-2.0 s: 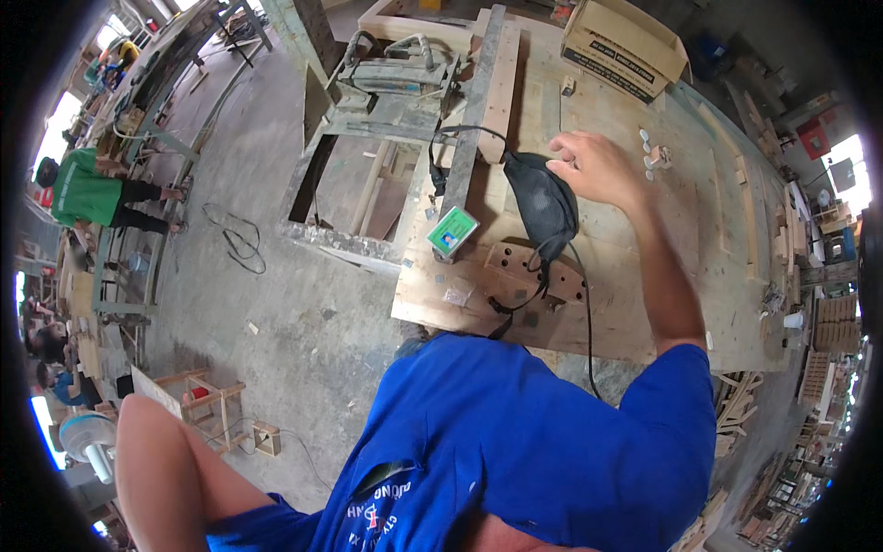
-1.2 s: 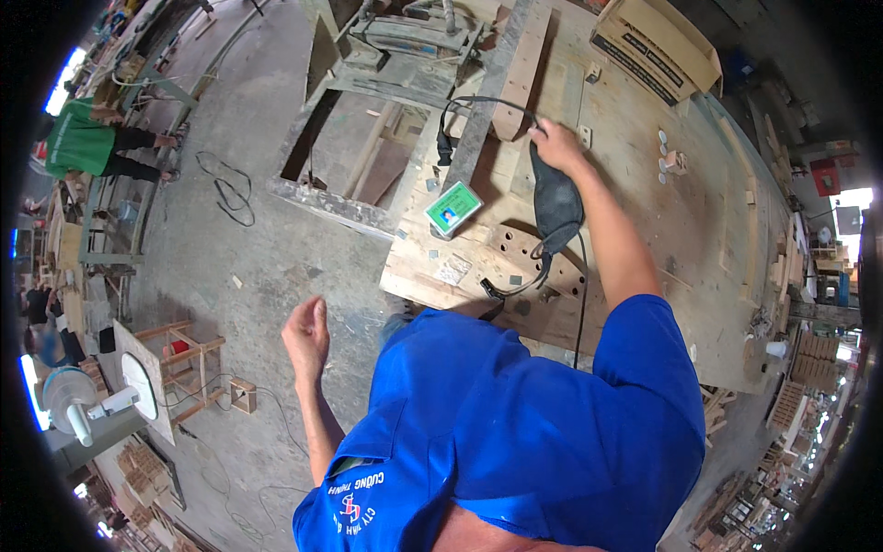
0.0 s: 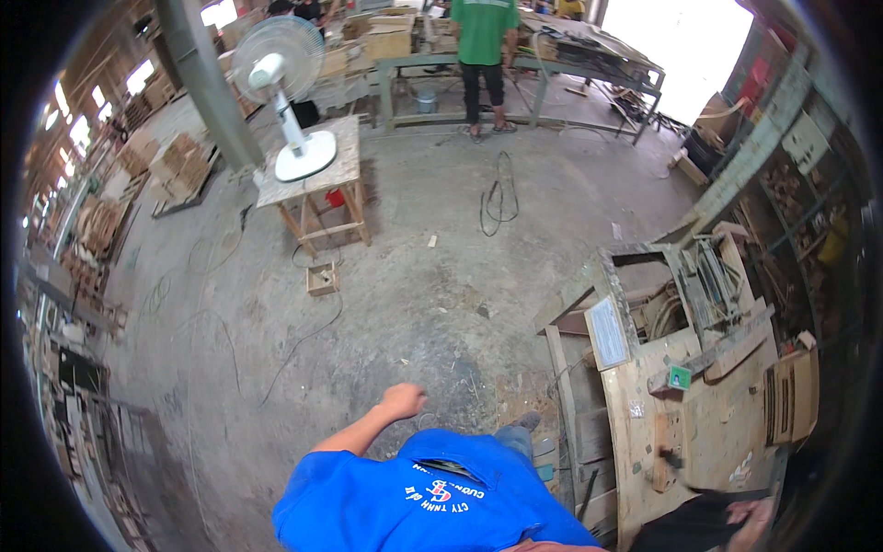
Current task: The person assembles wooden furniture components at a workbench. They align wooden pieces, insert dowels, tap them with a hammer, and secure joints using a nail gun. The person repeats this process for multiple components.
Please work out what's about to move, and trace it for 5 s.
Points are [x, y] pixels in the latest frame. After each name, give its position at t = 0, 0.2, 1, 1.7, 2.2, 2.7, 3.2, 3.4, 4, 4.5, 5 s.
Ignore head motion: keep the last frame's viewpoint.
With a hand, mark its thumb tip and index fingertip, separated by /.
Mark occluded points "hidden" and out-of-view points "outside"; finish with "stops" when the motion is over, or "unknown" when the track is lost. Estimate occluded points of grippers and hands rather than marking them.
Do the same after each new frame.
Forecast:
black waist pouch: [686, 526] [617, 524] hidden hidden hidden hidden hidden hidden hidden hidden hidden
left hand: [428, 399]/[424, 396] [380, 461]/[374, 460] [354, 467]/[356, 472] [364, 454]/[366, 458] [359, 456]/[358, 459] [338, 469]/[337, 472] [380, 442]/[380, 437] [388, 443]/[387, 432] [389, 442]/[388, 435] [397, 438]/[396, 434] [406, 415]/[402, 406]
right hand: [760, 493]/[742, 502] [682, 498]/[666, 511] [514, 471]/[511, 490] [538, 475]/[531, 492] [476, 417]/[469, 427] [436, 412]/[435, 411] [415, 418]/[414, 409] [416, 427]/[413, 418] [413, 435]/[408, 429] [409, 436]/[402, 430] [466, 418]/[466, 414]

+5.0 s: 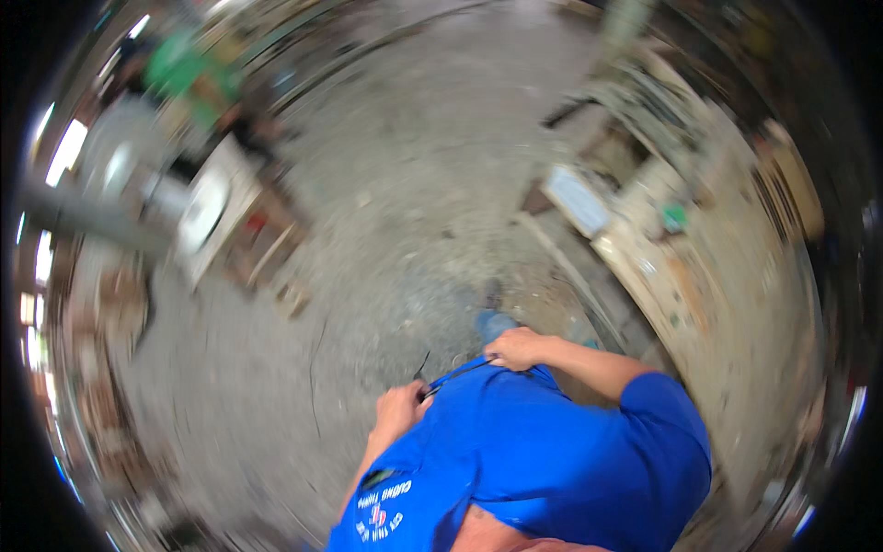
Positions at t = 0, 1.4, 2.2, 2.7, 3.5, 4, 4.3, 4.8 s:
green ID badge: [673, 217] hidden [335, 109] [301, 60] [282, 37] [277, 30] [285, 10] outside
left hand: [434, 399]/[426, 392] [439, 164]/[441, 173] [336, 117]/[339, 122] [302, 72]/[304, 74] [280, 42]/[282, 42] [277, 39]/[278, 42] [283, 21]/[283, 23] [276, 7]/[277, 8]
right hand: [490, 367]/[488, 362] [515, 127]/[508, 123] [335, 110]/[332, 106] [309, 64]/[312, 66] [291, 41]/[293, 40] [285, 38]/[285, 41] [291, 18]/[292, 20] [298, 10]/[298, 12]

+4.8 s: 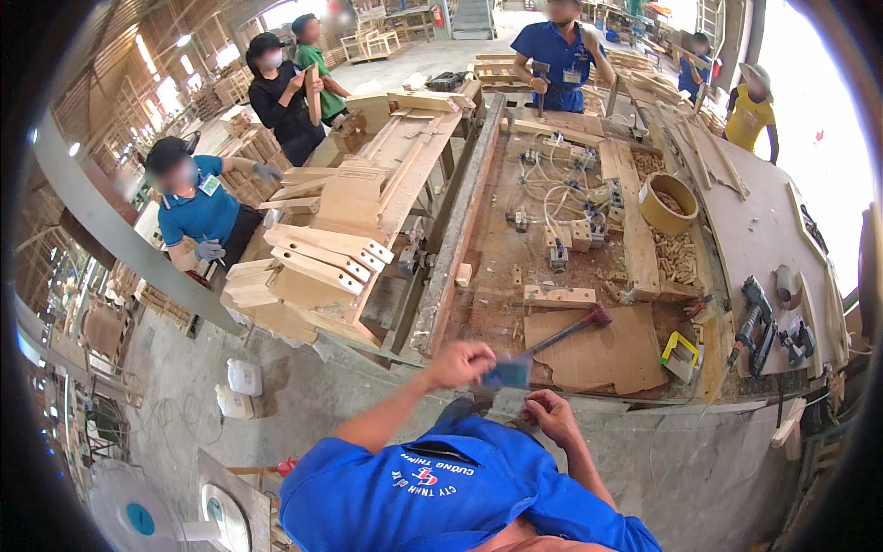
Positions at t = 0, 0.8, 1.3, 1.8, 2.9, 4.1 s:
green ID badge: [508, 373] [372, 123] [428, 140] [440, 116] hidden hidden
red-headed hammer: [568, 331] [568, 331] [568, 331] [568, 331] [579, 343] [602, 344]
left hand: [491, 362]/[492, 361] [361, 126]/[363, 126] [413, 133]/[411, 136] [430, 113]/[430, 116] [403, 146]/[401, 147] [367, 245]/[360, 245]
right hand: [526, 402]/[525, 400] [528, 394]/[537, 391] [549, 359]/[555, 359] [552, 357]/[555, 358] [563, 351]/[567, 362] [595, 366]/[602, 366]

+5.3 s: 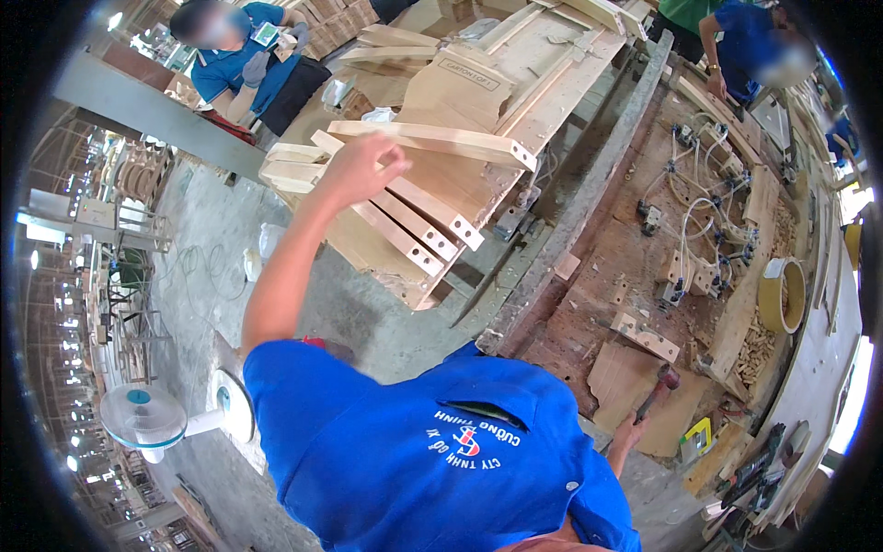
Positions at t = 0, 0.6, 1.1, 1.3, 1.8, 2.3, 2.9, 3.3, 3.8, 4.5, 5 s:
red-headed hammer: [653, 395] [654, 387] [655, 390] [654, 388] [683, 410] [689, 416] stops
mitred wooden rail with holes: [411, 192] [411, 192] [411, 177] [443, 165] [645, 318] [608, 361] stops
mitred wooden rail with holes: [403, 215] [403, 215] [407, 196] [429, 179] [625, 332] [601, 372] stops
small wooden dowel: hidden hidden hidden hidden hidden [733, 370] [726, 367] [657, 381] stops
left hand: [406, 159]/[399, 153] [380, 213]/[390, 191] [403, 210]/[429, 177] [424, 197]/[437, 157] [609, 350]/[639, 315] [614, 383]/[634, 364] stops
right hand: [634, 405]/[644, 404] [636, 403]/[653, 398] [633, 402]/[644, 398] [634, 402]/[643, 399] [663, 419]/[672, 419] [730, 372]/[733, 371] [723, 373]/[721, 367] [662, 386]/[662, 382] stops

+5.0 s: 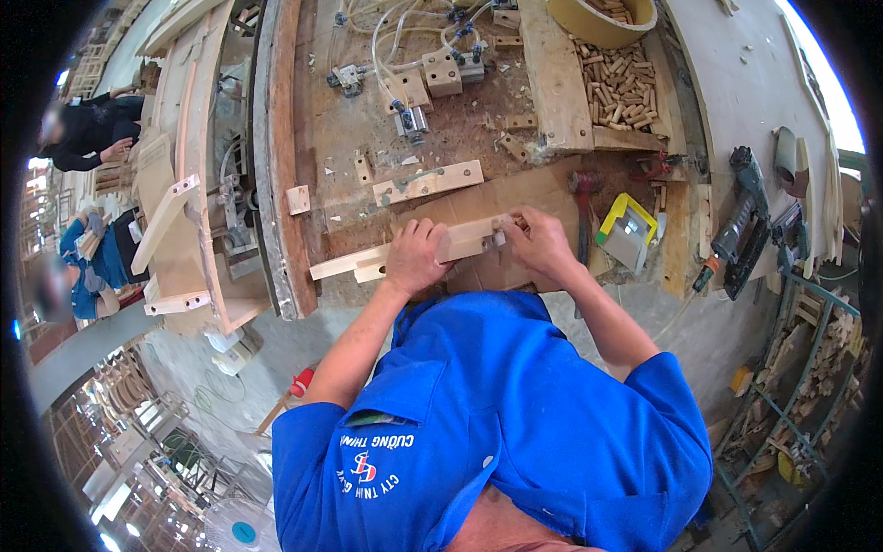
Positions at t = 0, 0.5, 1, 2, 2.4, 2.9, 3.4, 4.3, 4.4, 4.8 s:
red-headed hammer: [584, 218] [585, 236] [570, 283] [548, 276] [554, 252] [588, 224] stops
left hand: [455, 259]/[444, 229] [442, 260]/[435, 228] [442, 255]/[432, 231] [441, 255]/[432, 230] [439, 255]/[434, 227] [438, 266]/[434, 234] [441, 261]/[438, 229] stops
right hand: [509, 224]/[515, 219] [580, 219]/[588, 214] [584, 249]/[572, 254] [545, 258]/[550, 245] [542, 231]/[543, 226] [606, 19]/[607, 23] outside [506, 223]/[506, 220] [503, 221]/[504, 219] [495, 220]/[502, 218]

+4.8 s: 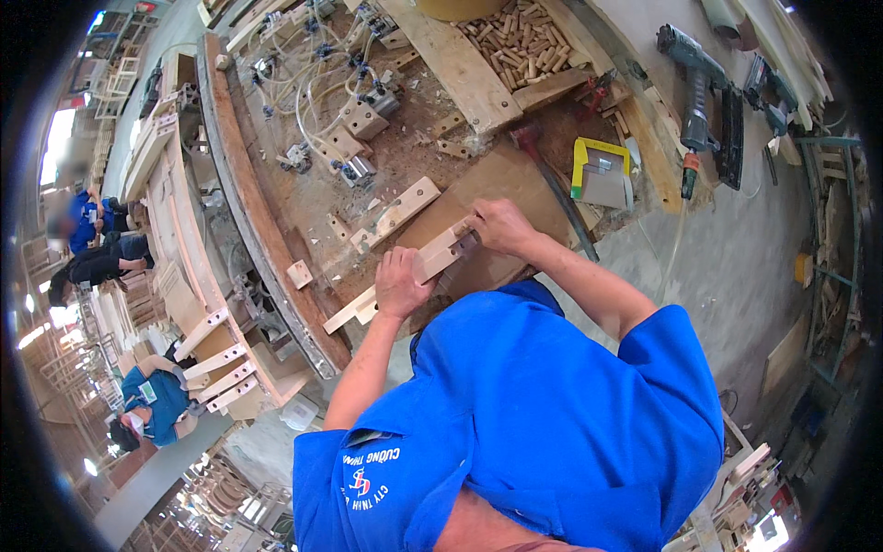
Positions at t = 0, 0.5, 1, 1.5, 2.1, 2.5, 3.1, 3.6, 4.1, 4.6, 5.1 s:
red-headed hammer: [555, 188] [546, 172] [546, 230] [635, 215] [570, 224] [546, 227] [537, 298] stops
mitred wooden rail with holes: [402, 272] [400, 275] [397, 271] [398, 274] [398, 273] [400, 272] [336, 166] [267, 244] [266, 247] [283, 250] [305, 260]
mitred wooden rail with holes: [415, 279] [415, 279] [415, 273] [419, 272] [419, 271] [420, 273] [369, 177] [351, 189] [370, 186] [401, 188] [428, 200]
small wooden dowel: hidden hidden hidden hidden hidden hidden hidden [228, 173] [265, 171] [310, 169] [336, 178]
small wooden dowel: [473, 218] [469, 219] [473, 214] [472, 213] [472, 218] [472, 219] [370, 191] [213, 160] [250, 152] [296, 144] [321, 157]
left hand: [435, 273]/[417, 251] [431, 278]/[411, 253] [427, 279]/[407, 251] [423, 281]/[407, 255] [425, 278]/[409, 254] [426, 280]/[409, 255] [396, 239]/[347, 206] [314, 262]/[271, 223] [294, 292]/[236, 250] [292, 302]/[247, 253] [326, 304]/[290, 251]
right hand: [466, 220]/[474, 216] [540, 176]/[547, 160] [536, 203]/[533, 205] [630, 208]/[628, 180] [550, 221]/[560, 194] [535, 216]/[538, 198] [357, 229]/[360, 182] [336, 219]/[319, 147] [345, 212]/[329, 135] [390, 212]/[375, 149] [412, 224]/[398, 158]

